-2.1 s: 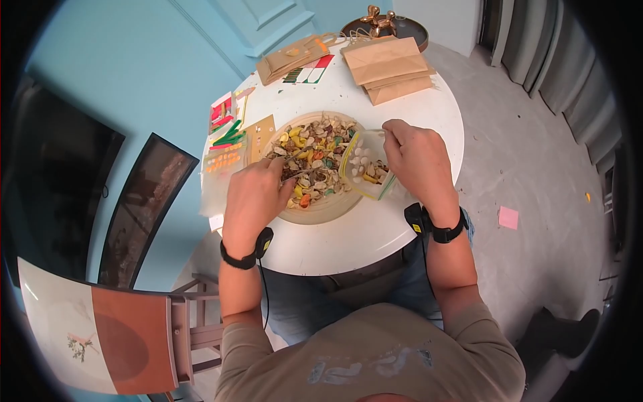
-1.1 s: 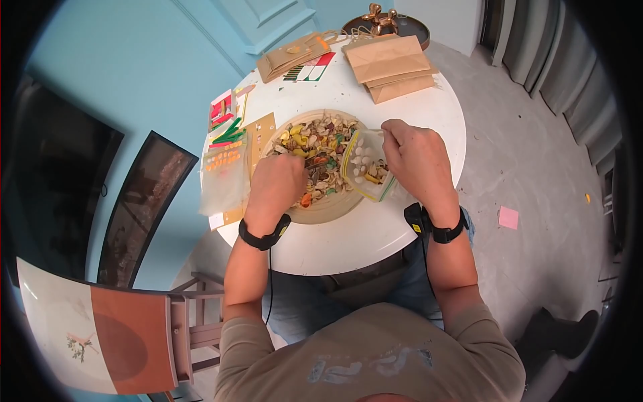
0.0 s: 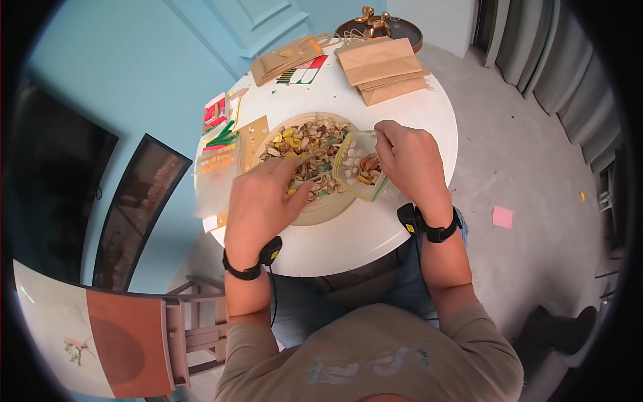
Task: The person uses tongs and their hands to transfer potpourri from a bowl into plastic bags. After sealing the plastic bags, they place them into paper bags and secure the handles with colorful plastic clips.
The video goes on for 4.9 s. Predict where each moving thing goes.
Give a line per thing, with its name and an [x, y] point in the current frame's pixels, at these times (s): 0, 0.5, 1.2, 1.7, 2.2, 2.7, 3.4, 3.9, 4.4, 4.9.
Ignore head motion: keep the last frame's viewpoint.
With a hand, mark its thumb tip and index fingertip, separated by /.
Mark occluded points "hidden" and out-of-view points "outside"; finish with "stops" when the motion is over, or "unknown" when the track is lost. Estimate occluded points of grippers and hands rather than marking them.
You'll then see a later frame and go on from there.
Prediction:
clear zip bag with yellow-green seal: [360, 167] [378, 133] [376, 145] [386, 144] [387, 145] [379, 148] [366, 158] [362, 159] stops
small metal tongs: [308, 166] [275, 163] [279, 176] [331, 138] [305, 152] [306, 172] [306, 179] [304, 177] [321, 163] [314, 166]
left hand: [306, 184]/[297, 163] [270, 184]/[258, 169] [286, 189]/[276, 177] [332, 151]/[319, 144] [303, 167]/[289, 162] [309, 184]/[299, 169] [307, 186]/[295, 184] [299, 186]/[291, 187] [311, 181]/[303, 171] [309, 185]/[297, 170]
right hand: [382, 136]/[381, 133] [413, 79]/[410, 73] [395, 105]/[394, 98] [414, 109]/[412, 104] [415, 110]/[413, 104] [403, 114]/[402, 106] [384, 125]/[382, 122] [378, 127]/[377, 125] stops

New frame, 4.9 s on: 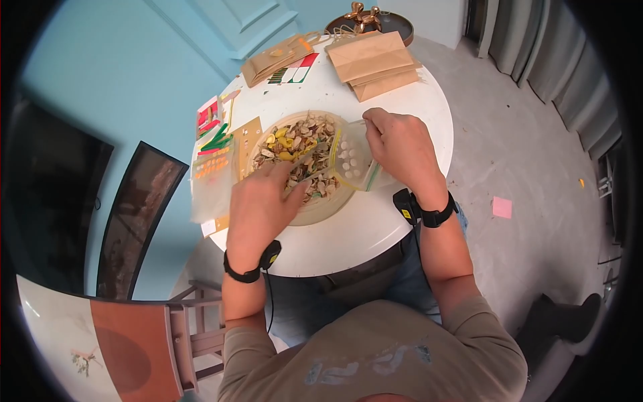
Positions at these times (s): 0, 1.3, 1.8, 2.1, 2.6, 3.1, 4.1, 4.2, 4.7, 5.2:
small metal tongs: [306, 166] [285, 195] [318, 176] [314, 168] [281, 188] [290, 186] [329, 167] [309, 166] [295, 173] [300, 167]
left hand: [302, 185]/[290, 170] [290, 203]/[281, 205] [314, 189]/[307, 177] [316, 189]/[307, 169] [288, 197]/[276, 192] [293, 192]/[282, 193] [334, 184]/[325, 166] [312, 184]/[301, 164] [298, 184]/[285, 176] [297, 174]/[289, 180]
right hand: [373, 126]/[372, 123] [371, 127]/[371, 123] [370, 127]/[369, 124] [373, 127]/[376, 131] [374, 129]/[377, 132] [371, 127]/[371, 125] [377, 127]/[381, 132] [379, 128]/[383, 131] [375, 127]/[380, 132] [375, 127]/[376, 127]

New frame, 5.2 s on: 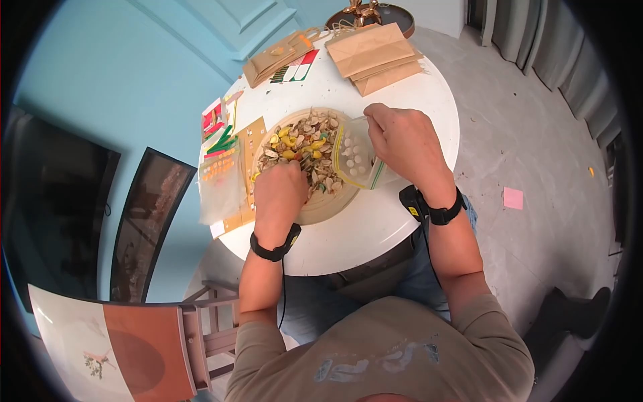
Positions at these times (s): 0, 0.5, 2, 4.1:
small metal tongs: [303, 166] [293, 164] [290, 175] [302, 174]
left hand: [301, 173]/[293, 180] [286, 177]/[277, 179] [289, 184]/[279, 184] [298, 180]/[292, 184]

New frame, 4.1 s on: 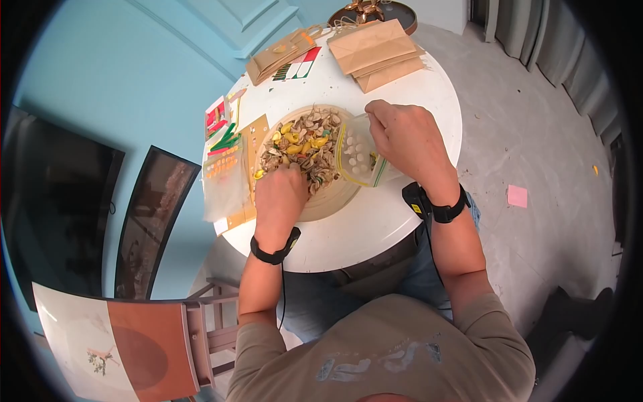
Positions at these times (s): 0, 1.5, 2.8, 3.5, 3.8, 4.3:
small metal tongs: [303, 171] [306, 175] [295, 161] [290, 160] [304, 155] [302, 156]
left hand: [300, 176]/[294, 181] [310, 182]/[297, 171] [287, 178]/[278, 181] [298, 176]/[284, 169] [305, 161]/[293, 161] [299, 160]/[293, 168]

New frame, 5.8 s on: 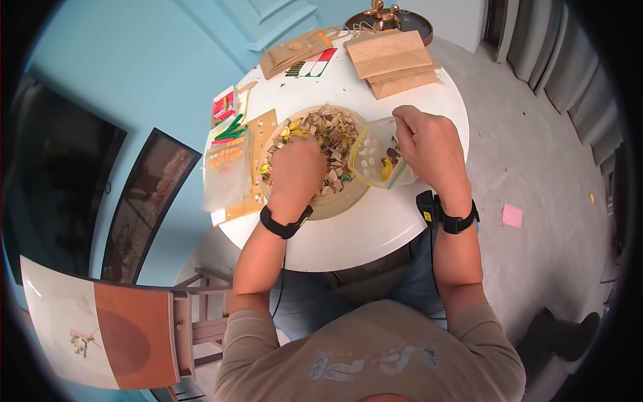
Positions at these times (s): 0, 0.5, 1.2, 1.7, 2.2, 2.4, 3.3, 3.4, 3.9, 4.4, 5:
small metal tongs: [321, 155] [322, 149] [332, 158] [306, 169] [308, 168] [314, 162] [301, 156] [307, 155] [332, 162] [328, 157] [321, 150]
left hand: [313, 153]/[309, 153] [316, 152]/[309, 158] [325, 176]/[315, 170] [309, 193]/[296, 177] [310, 177]/[300, 176] [310, 168]/[303, 168] [298, 165]/[289, 166] [304, 166]/[296, 166] [333, 180]/[321, 163] [327, 166]/[313, 162] [311, 156]/[309, 163]

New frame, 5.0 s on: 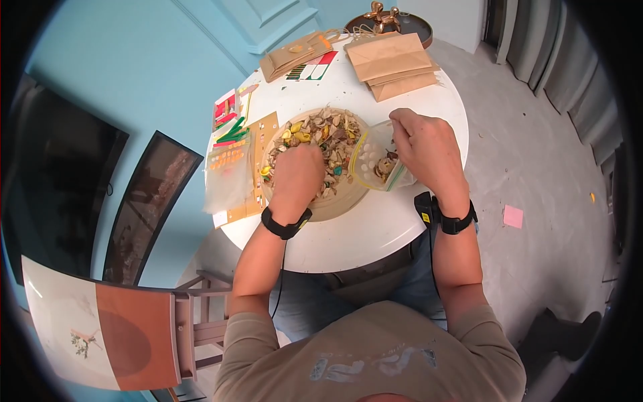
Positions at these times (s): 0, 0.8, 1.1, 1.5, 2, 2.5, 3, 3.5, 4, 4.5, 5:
clear zip bag with yellow-green seal: [379, 158] [381, 157] [381, 157] [382, 158] [382, 157] [380, 157] [380, 158] [379, 155] [394, 132] [384, 136] [387, 142]
small metal tongs: [321, 153] [330, 165] [327, 170] [312, 168] [315, 165] [302, 160] [359, 169] [304, 164] [301, 171] [322, 161] hidden
left hand: [312, 158]/[310, 165] [322, 185]/[311, 176] [326, 189]/[311, 179] [312, 172]/[298, 175] [316, 170]/[305, 177] [299, 171]/[289, 172] [356, 188]/[346, 172] [302, 184]/[287, 181] [303, 179]/[291, 176] [331, 177]/[318, 172] [348, 131]/[333, 110]
right hand: [398, 124]/[397, 122] [401, 127]/[399, 124] [402, 126]/[400, 124] [400, 127]/[398, 124] [401, 126]/[398, 124] [400, 127]/[399, 126] [397, 127]/[397, 124] [402, 121]/[399, 118] [415, 80]/[415, 79] [403, 94]/[402, 92] [393, 109]/[392, 99]

